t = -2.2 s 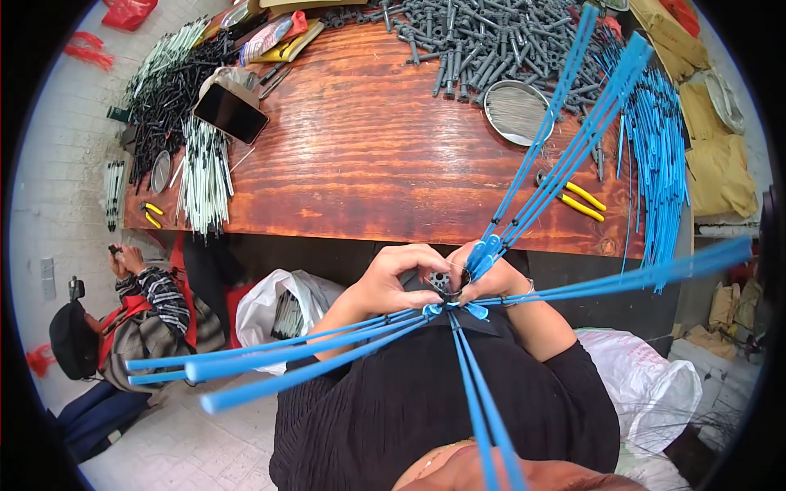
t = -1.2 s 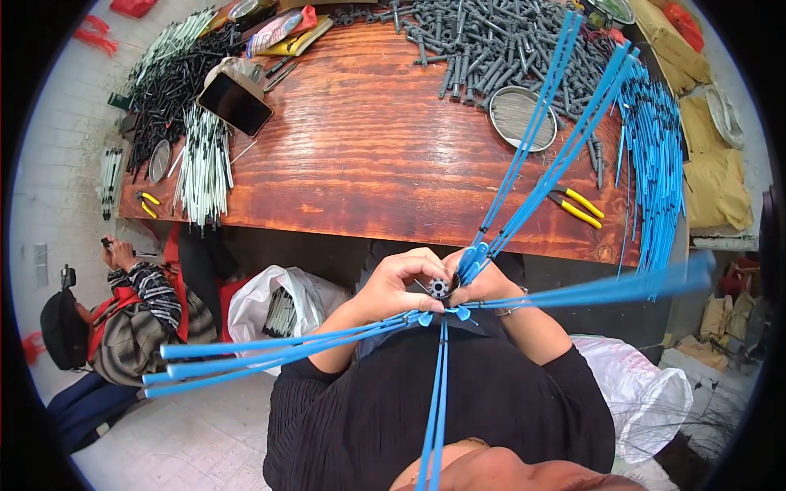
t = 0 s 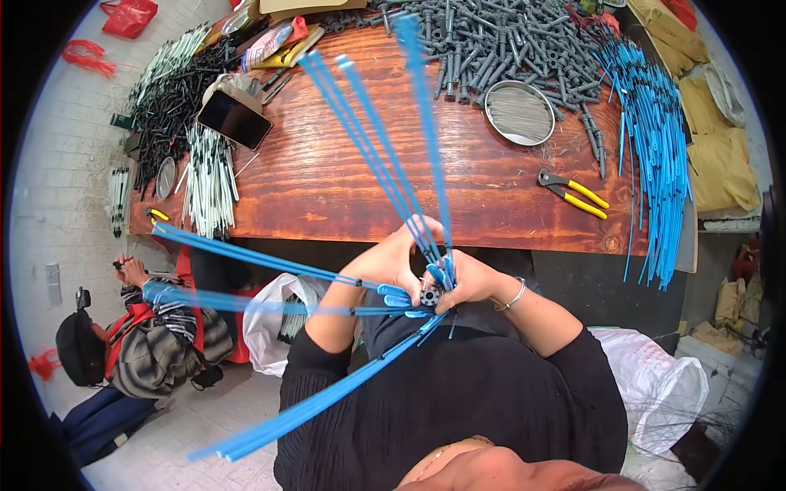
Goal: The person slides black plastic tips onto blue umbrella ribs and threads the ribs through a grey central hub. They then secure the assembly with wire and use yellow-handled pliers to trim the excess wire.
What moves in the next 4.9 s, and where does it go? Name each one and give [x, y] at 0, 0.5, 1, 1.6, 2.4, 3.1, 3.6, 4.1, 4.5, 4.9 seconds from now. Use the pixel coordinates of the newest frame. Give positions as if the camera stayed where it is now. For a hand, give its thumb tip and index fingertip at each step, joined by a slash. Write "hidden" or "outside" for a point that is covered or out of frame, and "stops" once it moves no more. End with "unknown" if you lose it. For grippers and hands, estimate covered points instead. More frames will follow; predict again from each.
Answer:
blue umbrella rib assembly with grey hub: [427, 292] [416, 243] [390, 255] [406, 270] [427, 257] [399, 251] [380, 256] [392, 266] [382, 260] [376, 272]
yellow-handled pliers: [571, 193] [571, 193] [571, 193] [571, 193] [571, 193] [571, 193] [571, 193] [571, 193] [574, 190] [472, 273]
left hand: [423, 308]/[446, 231] [396, 264]/[369, 236] [388, 269]/[380, 251] [409, 284]/[401, 262] [421, 289]/[415, 269] [409, 278]/[397, 266] [404, 272]/[391, 266] [410, 273]/[396, 270] [405, 268]/[397, 265] [406, 300]/[397, 275]
right hand: [433, 313]/[427, 296] [409, 266]/[411, 251] [411, 285]/[406, 272] [428, 272]/[425, 269] [434, 279]/[433, 276] [410, 271]/[405, 269] [406, 265]/[398, 257] [433, 269]/[444, 264] [591, 207]/[589, 189] [492, 284]/[479, 265]

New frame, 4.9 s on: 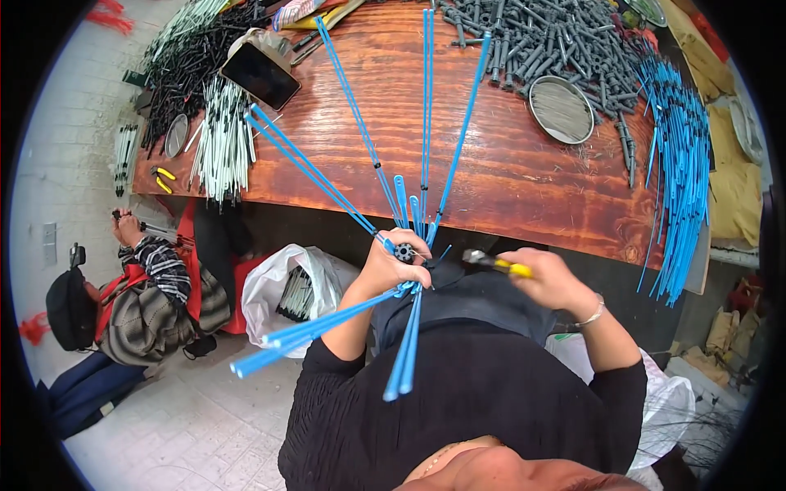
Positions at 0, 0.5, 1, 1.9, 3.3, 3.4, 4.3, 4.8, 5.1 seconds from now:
blue umbrella rib assembly with grey hub: [404, 252] [411, 260] [404, 260] [403, 258] [328, 129] [330, 120] [352, 115] [342, 119] [342, 119]
yellow-handled pliers: [501, 264] [469, 268] [479, 293] [477, 273] [575, 209] [580, 210] [602, 216] stops
bunch of blue ribs with black tips: hidden hidden hidden hidden hidden hidden hidden [566, 218] [521, 259]
left hand: [434, 285]/[424, 258] [444, 292]/[433, 258] [438, 299]/[432, 260] [435, 296]/[429, 257] [341, 137]/[317, 147] [342, 128]/[316, 137] [377, 109]/[367, 88] [529, 155]/[526, 149] [522, 237]/[512, 240]
right hand: [518, 278]/[508, 256] [484, 281]/[483, 260] [479, 322]/[479, 314] [477, 299]/[487, 275] [568, 223]/[586, 216] [570, 223]/[589, 216] [653, 197]/[655, 204] [605, 295]/[605, 289] [692, 435]/[683, 441]

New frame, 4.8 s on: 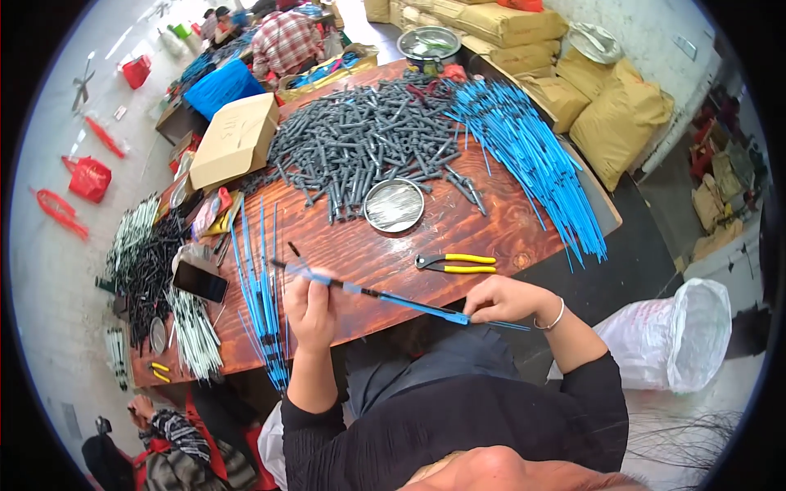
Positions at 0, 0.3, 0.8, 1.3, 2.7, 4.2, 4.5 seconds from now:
bunch of blue ribs with black tips: [381, 296] [342, 339] [326, 312] [327, 280] [361, 259] [321, 279] [314, 287]
left hand: [318, 281]/[322, 276] [329, 328]/[335, 332] [305, 306]/[304, 305] [297, 280]/[303, 277] [339, 258]/[340, 249] [276, 269]/[282, 262] [284, 281]/[290, 279]
right hand: [480, 316]/[476, 313] [603, 364]/[565, 385] [493, 142]/[491, 140] [514, 116]/[514, 113] [417, 260]/[416, 255] [447, 282]/[454, 277] [453, 156]/[461, 162]

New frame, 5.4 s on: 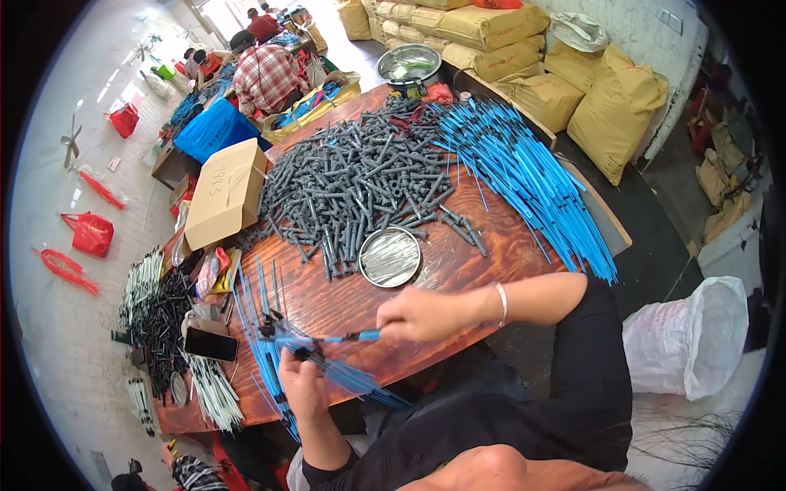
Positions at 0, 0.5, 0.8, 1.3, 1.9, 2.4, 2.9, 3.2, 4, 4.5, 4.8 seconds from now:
bunch of blue ribs with black tips: [322, 362] [317, 363] [317, 358] [312, 366] [305, 372] [317, 359] [319, 373] [308, 344] [291, 371] [307, 415] [382, 425]
left hand: [300, 349]/[300, 340] [307, 373]/[308, 366] [304, 354]/[303, 347] [288, 360]/[288, 353] [287, 363]/[289, 357] [288, 355]/[289, 346] [296, 358]/[295, 354] [317, 341]/[315, 323] [294, 368]/[289, 346] [322, 417]/[316, 397] [400, 466]/[399, 459]
right hand: [386, 334]/[387, 330] [475, 148]/[478, 152] [466, 139]/[465, 140] [453, 137]/[456, 138] [433, 133]/[438, 138] [361, 343]/[373, 345] [471, 157]/[473, 159] [458, 125]/[462, 123] [350, 329]/[342, 322] [365, 383]/[350, 355] [387, 440]/[353, 409]

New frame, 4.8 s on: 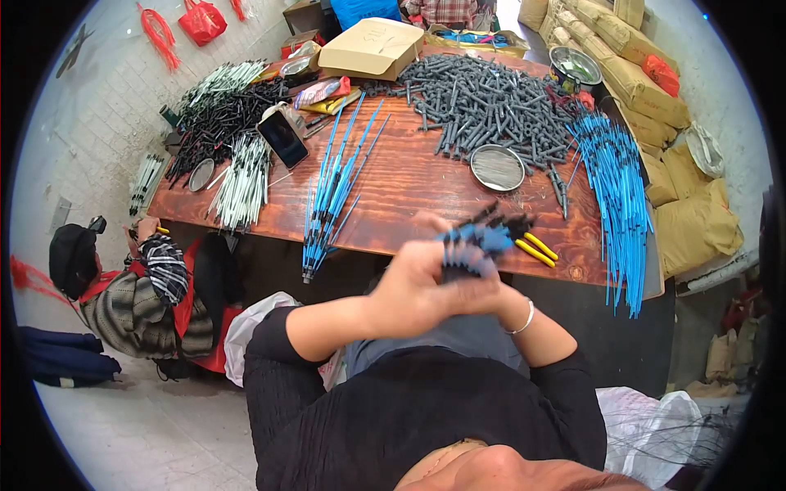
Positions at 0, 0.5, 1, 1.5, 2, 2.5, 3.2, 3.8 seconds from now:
bunch of blue ribs with black tips: [469, 252] [446, 328] [441, 281] [437, 275] [443, 303] [442, 254] stops
thin metal wire: hidden hidden hidden [500, 161] [489, 215] [471, 237] [462, 235] [455, 233]
left hand: [481, 290]/[486, 279] [455, 341]/[465, 332] [449, 293]/[455, 286] [450, 290]/[459, 283] [453, 315]/[463, 308] [449, 268]/[459, 260] stops
right hand: [433, 291]/[430, 237] [461, 318]/[458, 292] [508, 193]/[509, 193] [505, 168]/[504, 166] [497, 220]/[496, 215] [487, 242]/[483, 233] [479, 247]/[472, 233] [478, 242]/[465, 231]

